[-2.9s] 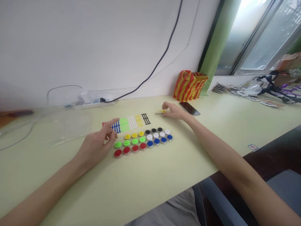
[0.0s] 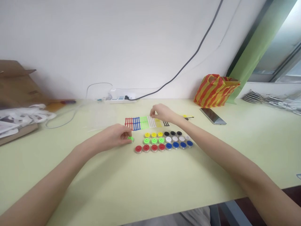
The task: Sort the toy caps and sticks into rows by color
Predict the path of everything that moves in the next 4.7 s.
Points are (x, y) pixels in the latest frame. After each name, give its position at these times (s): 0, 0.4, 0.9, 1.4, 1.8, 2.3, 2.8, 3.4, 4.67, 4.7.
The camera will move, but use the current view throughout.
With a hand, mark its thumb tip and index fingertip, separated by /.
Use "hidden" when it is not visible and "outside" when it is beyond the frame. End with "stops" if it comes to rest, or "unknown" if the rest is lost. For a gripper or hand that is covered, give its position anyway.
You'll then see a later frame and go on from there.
green toy stick: (148, 122) (148, 122) (148, 122) (148, 121) (142, 118) (132, 118) (129, 120) (131, 128) (132, 137) (132, 137)
left hand: (132, 141)/(128, 143) (134, 141)/(129, 143) (134, 140)/(129, 142) (134, 141)/(129, 142) (140, 134)/(136, 133) (135, 122)/(132, 130) (129, 118)/(120, 128) (130, 130)/(118, 138) (133, 142)/(120, 147) (133, 142)/(119, 147)
right hand: (154, 116)/(151, 118) (149, 119)/(147, 121) (149, 120)/(147, 122) (150, 120)/(149, 122) (143, 111)/(143, 115) (136, 116)/(133, 119) (134, 119)/(134, 121) (135, 126)/(140, 129) (136, 139)/(140, 139) (136, 139)/(140, 139)

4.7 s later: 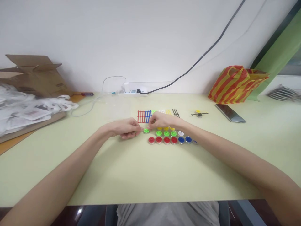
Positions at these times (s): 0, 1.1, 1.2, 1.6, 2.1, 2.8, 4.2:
green toy cap: (146, 131) (145, 130) (145, 129) (159, 120) (178, 109) (202, 117) hidden
green toy stick: (146, 127) (141, 129) (141, 129) (139, 129) (178, 108) (201, 116) hidden
left hand: (146, 132)/(133, 136) (142, 126)/(130, 135) (142, 127)/(130, 135) (140, 128)/(132, 135) (144, 124)/(133, 134) (141, 124)/(131, 133) (145, 125)/(133, 134)
right hand: (149, 130)/(152, 131) (147, 125)/(146, 128) (147, 124)/(148, 129) (146, 126)/(147, 129) (179, 107)/(180, 109) (205, 117)/(203, 118) (168, 111)/(166, 112)

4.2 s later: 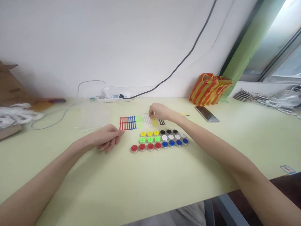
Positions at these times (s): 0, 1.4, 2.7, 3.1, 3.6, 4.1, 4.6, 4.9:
white toy cap: (183, 136) (183, 136) (183, 134) (187, 131) (163, 118) (150, 133) (150, 132) (148, 135)
white toy stick: (150, 119) (151, 118) (126, 120) (127, 116) (127, 121) (145, 139) (152, 133) (154, 138)
left hand: (128, 134)/(114, 145) (127, 132)/(115, 145) (129, 117)/(131, 119) (131, 119)/(128, 119) (133, 119)/(128, 120) (151, 136)/(144, 135) (152, 138)/(145, 141) (145, 140)/(145, 146)
right hand: (152, 117)/(151, 118) (153, 113)/(152, 116) (182, 133)/(184, 134) (187, 133)/(188, 133) (161, 118)/(166, 117) (147, 135)/(149, 123) (149, 135)/(148, 130) (148, 138)/(148, 132)

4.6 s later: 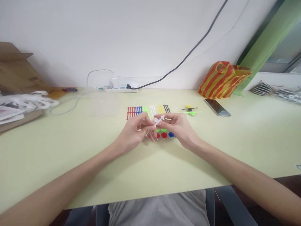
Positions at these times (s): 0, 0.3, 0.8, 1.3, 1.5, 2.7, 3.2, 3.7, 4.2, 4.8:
white toy cap: (157, 121) (154, 123) (155, 124) (156, 126) (155, 128) (189, 94) (200, 111) (201, 117) (202, 118) (195, 116)
white toy stick: (159, 121) (160, 127) (161, 126) (157, 128) (158, 130) (188, 95) (199, 114) (202, 117) (205, 120) (194, 115)
left hand: (158, 127)/(151, 129) (151, 128)/(151, 134) (154, 127)/(151, 128) (155, 129)/(153, 122) (155, 130)/(150, 130) (147, 122)/(150, 120) (144, 119)/(148, 115) (144, 121)/(146, 123) stops
right hand: (155, 123)/(154, 118) (155, 126)/(155, 121) (157, 126)/(156, 122) (156, 136)/(155, 124) (156, 136)/(154, 125) (188, 92)/(188, 90) (198, 110)/(203, 113) (208, 116)/(213, 117) (204, 121)/(206, 120) (196, 119)/(198, 117)

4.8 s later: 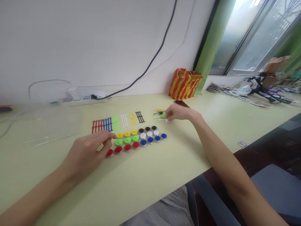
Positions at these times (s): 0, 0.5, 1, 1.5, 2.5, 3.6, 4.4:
red toy cap: (110, 153) (110, 153) (110, 153) (110, 153) (110, 153) (72, 127) (74, 126)
left hand: (111, 139)/(115, 140) (111, 140)/(115, 141) (101, 132)/(106, 130) (89, 130)/(96, 130) (110, 150)/(110, 152) (78, 126)/(71, 126) (81, 125)/(80, 124)
right hand: (168, 122)/(170, 121) (167, 120)/(167, 120) (163, 117)/(163, 119) (155, 119)/(153, 122) (154, 120)/(160, 121) (99, 125)/(98, 127) (103, 127)/(103, 127)

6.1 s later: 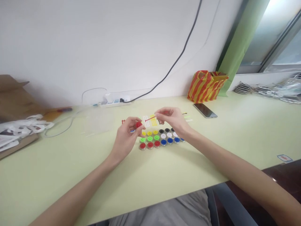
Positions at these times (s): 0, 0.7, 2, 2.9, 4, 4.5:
red toy cap: (138, 125) (148, 134) (150, 135) (147, 134) (149, 132) (192, 124)
red toy stick: (150, 119) (151, 133) (149, 141) (147, 137) (149, 132) (192, 123)
left hand: (146, 126)/(143, 123) (150, 137)/(154, 132) (149, 139)/(156, 133) (146, 136)/(146, 127) (146, 135)/(150, 132) (143, 134)/(147, 130)
right hand: (154, 115)/(157, 117) (148, 137)/(153, 136) (151, 134)/(156, 135) (147, 140)/(150, 131) (148, 134)/(149, 134) (190, 126)/(193, 125)

